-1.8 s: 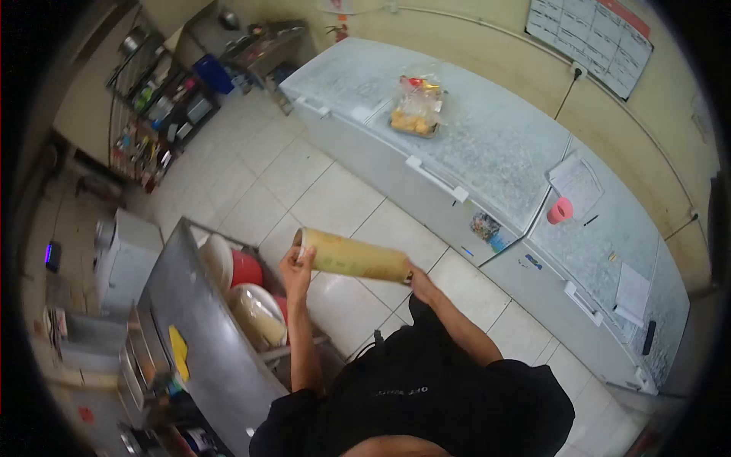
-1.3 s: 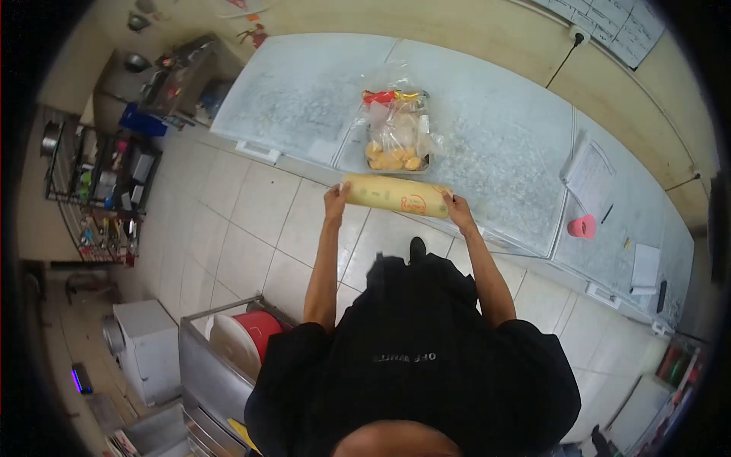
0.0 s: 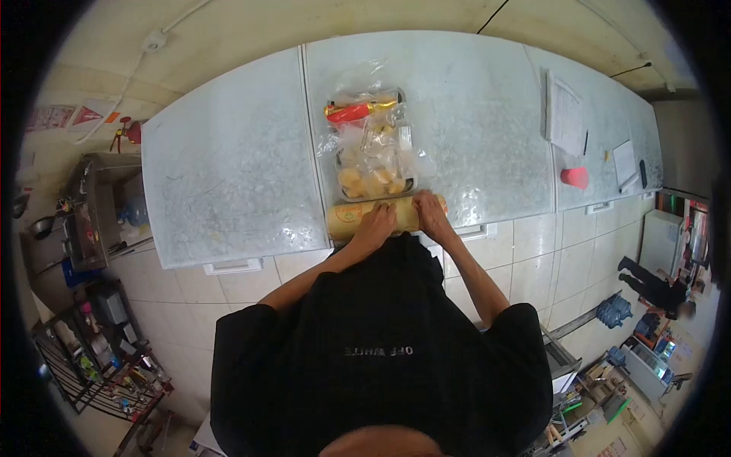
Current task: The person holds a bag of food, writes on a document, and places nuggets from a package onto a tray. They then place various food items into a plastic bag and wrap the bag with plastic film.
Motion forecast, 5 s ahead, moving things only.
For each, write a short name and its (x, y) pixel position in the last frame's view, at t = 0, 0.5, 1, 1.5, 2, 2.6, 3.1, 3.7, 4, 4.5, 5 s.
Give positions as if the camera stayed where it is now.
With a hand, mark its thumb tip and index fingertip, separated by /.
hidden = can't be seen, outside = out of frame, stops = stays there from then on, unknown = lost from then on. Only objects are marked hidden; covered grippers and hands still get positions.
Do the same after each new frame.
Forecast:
yellow roll of plastic film: (387, 215) (385, 218) (389, 216) (397, 224) (390, 227) (379, 234) (368, 210) (380, 213) stops
left hand: (393, 218)/(389, 209) (361, 220)/(354, 207) (389, 215)/(383, 209) (375, 223)/(368, 224) (358, 217)/(349, 224) (306, 333)/(297, 312) (260, 54)/(261, 34) (331, 103)/(334, 88) (336, 128)/(340, 114) (349, 97)/(351, 93) (341, 96)/(346, 96)
right hand: (416, 203)/(416, 199) (415, 196)/(417, 192) (403, 201)/(412, 196) (405, 203)/(418, 203) (411, 207)/(416, 204) (462, 282)/(494, 260) (422, 9)/outside (398, 76)/(408, 73) (422, 109)/(419, 101) (417, 100)/(414, 99) (430, 84)/(416, 83)

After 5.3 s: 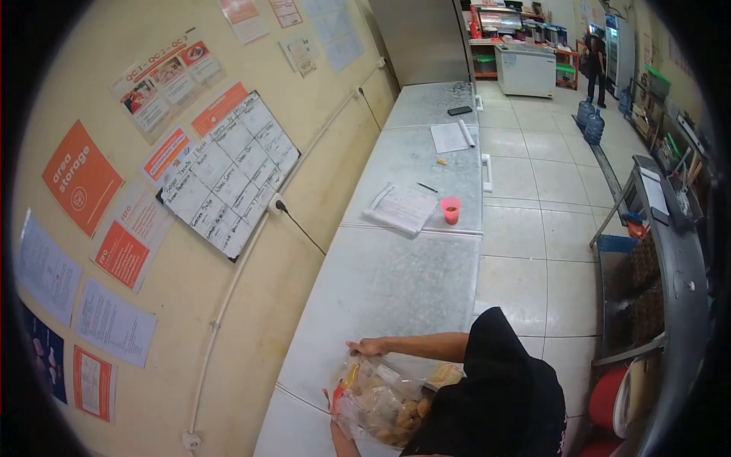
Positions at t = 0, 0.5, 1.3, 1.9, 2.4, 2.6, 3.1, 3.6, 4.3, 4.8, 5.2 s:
yellow roll of plastic film: (443, 379) (455, 388) (393, 402) (347, 406) (348, 396) (335, 409) (334, 414) (336, 402) (449, 317) (456, 322) (437, 370)
metal tray of bagged food: (383, 398) (389, 413) (404, 417) (411, 420) (412, 416) (411, 416) (408, 420) (406, 403) (406, 403) (390, 384) (365, 370)
left hand: (329, 393)/(333, 389) (339, 413)/(343, 408) (351, 422)/(355, 416) (358, 423)/(369, 418) (359, 427)/(368, 423) (347, 431)/(350, 433) (360, 429)/(351, 422) (351, 455)/(340, 451) (354, 428)/(350, 425) (356, 402)/(361, 399) (362, 388)/(344, 387)
right hand: (345, 343)/(352, 356) (433, 373)/(442, 360) (403, 362)/(399, 362) (352, 364)/(353, 368) (356, 364)/(358, 359) (343, 394)/(329, 380) (351, 440)/(347, 437) (352, 424)/(344, 420) (455, 276)/(477, 280) (461, 275)/(479, 280) (447, 328)/(460, 327)

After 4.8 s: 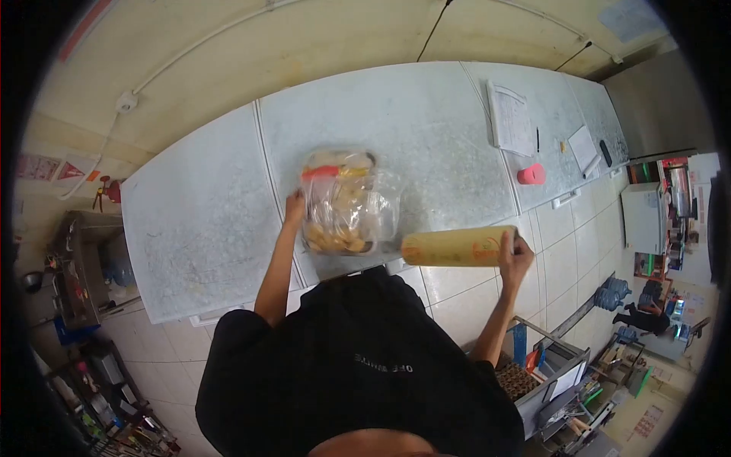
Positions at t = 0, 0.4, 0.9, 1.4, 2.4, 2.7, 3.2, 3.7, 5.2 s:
yellow roll of plastic film: (459, 247) (384, 242) (356, 258) (352, 258) (355, 233) (355, 233) (355, 233) (355, 233) hidden
metal tray of bagged food: (340, 203) (347, 174) (343, 178) (343, 178) (343, 178) (343, 178) (343, 178) (343, 178) (356, 243)
left hand: (301, 187)/(306, 188) (324, 184)/(313, 167) (344, 271)/(338, 255) (334, 280)/(336, 275) (276, 167)/(263, 155) (286, 120)/(276, 110) (294, 168)/(296, 160) (289, 195)/(291, 184) (295, 220)/(314, 222)
right hand: (507, 230)/(508, 251) (432, 229)/(438, 240) (378, 261)/(374, 248) (387, 266)/(384, 262) (401, 111)/(407, 104) (350, 85)/(362, 72) (369, 142)/(378, 131) (409, 167)/(410, 147) (406, 203)/(399, 208)

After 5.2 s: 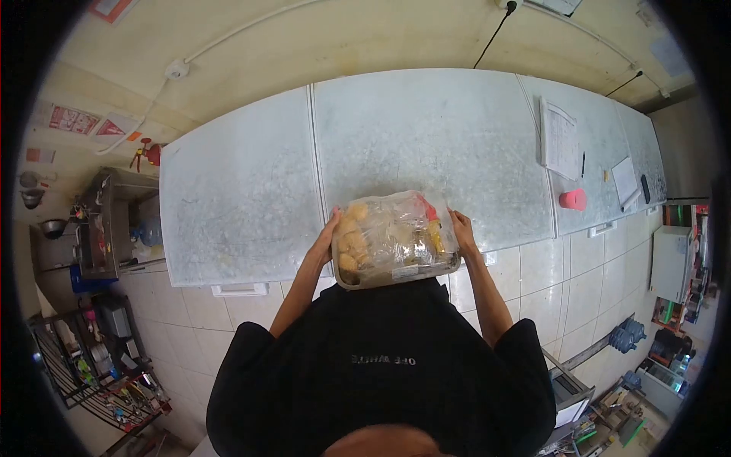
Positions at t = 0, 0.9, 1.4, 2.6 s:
yellow roll of plastic film: hidden hidden (382, 207) (356, 231)
metal tray of bagged food: (394, 240) (393, 265) (392, 265) (385, 265)
left hand: (338, 207)/(356, 212) (324, 238)/(344, 231) (346, 238)/(356, 235) (352, 235)/(354, 221)
right hand: (449, 207)/(441, 212) (432, 214)/(428, 215) (431, 181)/(429, 190) (361, 252)/(358, 236)

